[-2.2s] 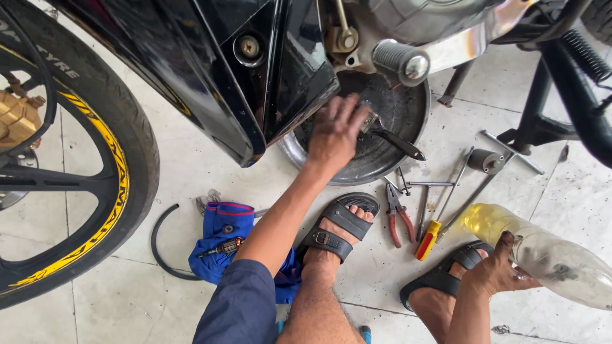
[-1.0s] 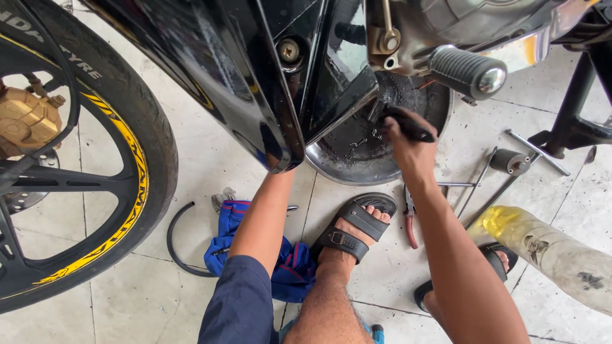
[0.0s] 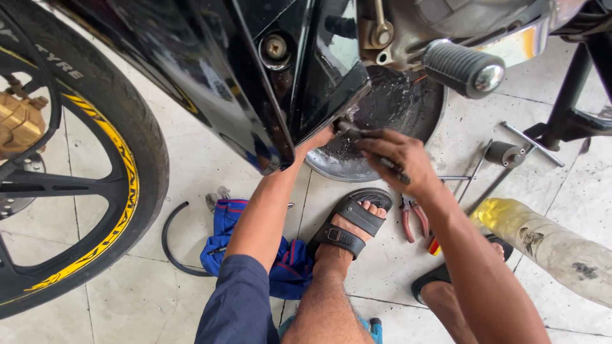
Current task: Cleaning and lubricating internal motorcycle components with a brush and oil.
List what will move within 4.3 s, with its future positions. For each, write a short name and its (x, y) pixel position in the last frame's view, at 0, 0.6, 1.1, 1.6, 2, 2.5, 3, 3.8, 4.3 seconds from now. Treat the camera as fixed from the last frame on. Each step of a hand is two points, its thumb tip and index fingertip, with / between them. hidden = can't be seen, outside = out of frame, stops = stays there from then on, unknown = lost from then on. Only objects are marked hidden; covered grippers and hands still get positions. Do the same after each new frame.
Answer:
black-handled paintbrush: (371, 145) (375, 145) (378, 147) (381, 139) (400, 114) (396, 122) (412, 125) (383, 144) (387, 139)
left hand: (324, 138)/(313, 145) (343, 142)/(344, 145) (349, 136)/(342, 144) (323, 126)/(324, 120) (314, 120)/(314, 120) (316, 138)/(316, 136) (306, 150)/(305, 146) (305, 162)/(306, 156) (333, 139)/(335, 133)
right hand: (371, 146)/(367, 142) (378, 154)/(373, 150) (373, 148)/(374, 144) (377, 139)/(379, 133) (387, 123)/(391, 117) (372, 130)/(375, 123) (385, 131)/(388, 124) (367, 149)/(369, 138) (367, 143)/(370, 136)

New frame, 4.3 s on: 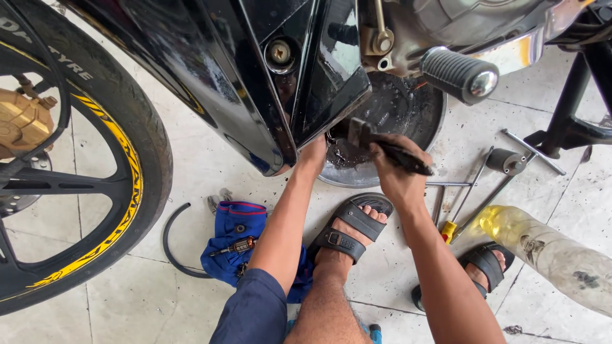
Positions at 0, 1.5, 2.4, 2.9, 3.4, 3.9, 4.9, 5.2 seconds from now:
black-handled paintbrush: (384, 145) (394, 151) (382, 147) (377, 147) (369, 150) (356, 154) stops
small metal carburetor: (334, 135) (334, 141) (332, 139) (342, 142) (320, 150) (261, 177) (326, 158) (328, 155)
left hand: (332, 144)/(333, 137) (338, 160)/(329, 136) (334, 158)/(340, 140) (341, 131)/(349, 134) (311, 149)/(322, 130) (246, 153)/(262, 154) (323, 128)/(342, 126) (323, 131)/(330, 134)
right hand: (365, 149)/(368, 142) (381, 165)/(375, 160) (376, 163)/(373, 152) (370, 167)/(369, 154) (335, 152)/(328, 147) (281, 178)/(268, 158) (367, 143)/(373, 136) (360, 144)/(352, 136)

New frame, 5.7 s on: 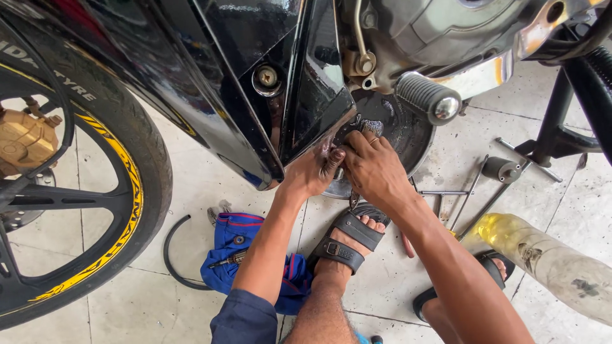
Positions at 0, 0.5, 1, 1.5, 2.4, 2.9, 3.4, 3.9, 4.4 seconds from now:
small metal carburetor: (338, 162) (345, 168) (338, 167) (344, 165) (336, 157) (336, 162) (335, 166) (324, 150) (318, 145)
left hand: (345, 146)/(339, 143) (365, 165)/(353, 141) (353, 180)/(349, 111) (350, 185)/(341, 119) (339, 173)/(341, 140) (341, 177)/(339, 145) (338, 182)/(339, 149) (336, 154)/(323, 152) (315, 154)/(324, 150)
right hand: (344, 157)/(345, 155) (342, 176)/(354, 161) (330, 171)/(342, 162) (362, 146)/(364, 141) (344, 167)/(347, 139) (342, 178)/(347, 141) (341, 180)/(344, 153) (365, 174)/(358, 169) (356, 171)/(355, 164)

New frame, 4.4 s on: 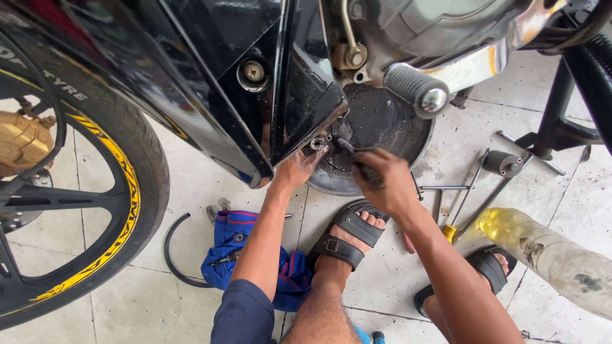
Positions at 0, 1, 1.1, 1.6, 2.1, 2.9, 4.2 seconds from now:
black-handled paintbrush: (359, 161) (391, 148) (391, 148) (391, 148) (391, 148) (390, 141) (381, 148)
small metal carburetor: (318, 143) (329, 152) (329, 155) (333, 158) (335, 158) (319, 149) (325, 138)
left hand: (314, 153)/(323, 149) (341, 157)/(341, 144) (342, 157)/(342, 147) (334, 166)/(334, 137) (336, 169)/(335, 141) (312, 131)/(322, 143) (323, 140)/(322, 137)
right hand: (355, 169)/(354, 162) (381, 172)/(385, 167) (362, 170)/(369, 159) (349, 160)/(340, 152) (363, 143)/(360, 138) (406, 161)/(416, 138) (363, 156)/(365, 148)

